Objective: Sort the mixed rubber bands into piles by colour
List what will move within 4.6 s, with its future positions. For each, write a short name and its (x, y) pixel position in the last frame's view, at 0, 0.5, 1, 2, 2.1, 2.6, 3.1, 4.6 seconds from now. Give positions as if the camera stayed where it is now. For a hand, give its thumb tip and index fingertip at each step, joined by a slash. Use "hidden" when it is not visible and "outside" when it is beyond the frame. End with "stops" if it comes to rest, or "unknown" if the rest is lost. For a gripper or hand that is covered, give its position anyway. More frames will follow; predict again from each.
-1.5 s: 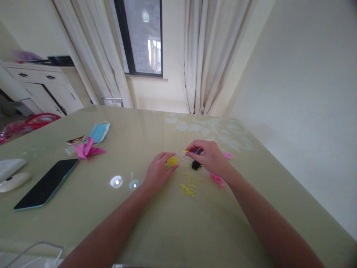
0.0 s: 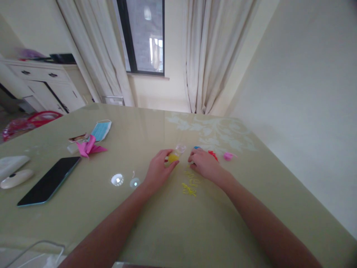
small clear plastic jar: (177, 154) (178, 156) (178, 156) (179, 159) (179, 159) (179, 160) (178, 156) (181, 160)
small pinch of yellow rubber bands: (192, 182) (188, 178) (186, 184) (191, 156) (191, 157) hidden hidden hidden
bunch of yellow rubber bands: (189, 190) (189, 190) (189, 190) (189, 190) (189, 190) (189, 190) (193, 188) (194, 156)
right hand: (192, 163)/(190, 164) (193, 173)/(187, 175) (188, 189)/(187, 183) (196, 157)/(194, 159) (195, 158)/(194, 160) (194, 155)/(196, 157) (198, 197)/(190, 180) (196, 156)/(193, 160)

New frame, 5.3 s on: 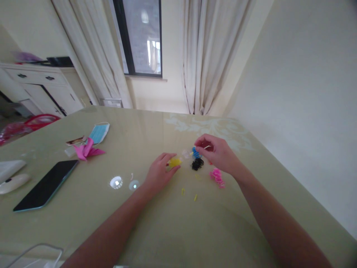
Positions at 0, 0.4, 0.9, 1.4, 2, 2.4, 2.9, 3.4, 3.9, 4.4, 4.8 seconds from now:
few loose yellow rubber bands: (195, 198) (195, 198) (196, 198) (191, 193) (186, 188) (190, 187) (195, 186) (192, 180) hidden hidden hidden
right hand: (197, 150)/(196, 149) (200, 176)/(199, 174) (201, 198)/(195, 195) (200, 200)/(195, 202) (187, 197)/(181, 189) (189, 192)/(186, 195) (197, 188)/(194, 185) (193, 182)/(190, 182) (190, 178)/(189, 178) (190, 153)/(189, 155) (189, 155)/(189, 154)

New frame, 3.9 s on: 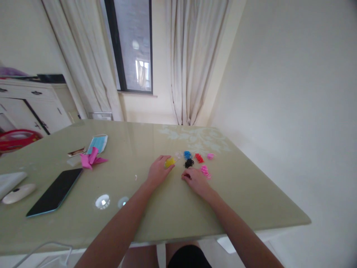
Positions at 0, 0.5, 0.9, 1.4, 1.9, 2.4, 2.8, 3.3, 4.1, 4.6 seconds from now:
small clear plastic jar: (173, 159) (175, 162) (174, 162) (183, 164) (201, 153) (197, 156) (196, 157) (195, 159) (190, 163) (188, 165)
bunch of black rubber bands: (189, 163) (189, 163) (189, 163) (188, 164) (188, 164) (181, 166) (177, 168) (177, 167) (179, 158) (182, 161)
left hand: (173, 164)/(172, 158) (173, 166)/(174, 159) (173, 166)/(173, 159) (183, 169)/(183, 162) (187, 168)/(189, 161) (180, 167)/(181, 163) (178, 171)/(179, 163) (175, 167)/(178, 168) (179, 156)/(178, 157) (179, 159)/(180, 158)
right hand: (183, 177)/(182, 178) (183, 155)/(182, 157) (182, 156)/(182, 155) (183, 163)/(182, 156) (201, 145)/(201, 145) (196, 149)/(196, 147) (196, 150)/(195, 149) (194, 151)/(193, 150) (181, 165)/(182, 156) (179, 168)/(180, 157)

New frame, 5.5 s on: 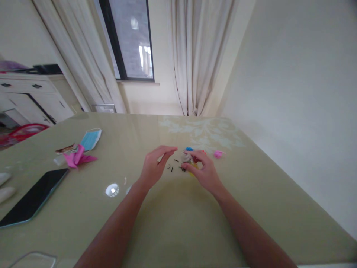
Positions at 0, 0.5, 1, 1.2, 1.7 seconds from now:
single black rubber band: (169, 167) (168, 167) (168, 167) (173, 154) hidden
left hand: (172, 153)/(177, 150) (168, 163)/(170, 164) (166, 163)/(168, 167) (169, 154)/(171, 155) (178, 155)/(182, 156)
right hand: (182, 163)/(183, 153) (194, 152)/(194, 145) (188, 157)/(187, 151) (185, 160)/(185, 154) (179, 167)/(181, 157)

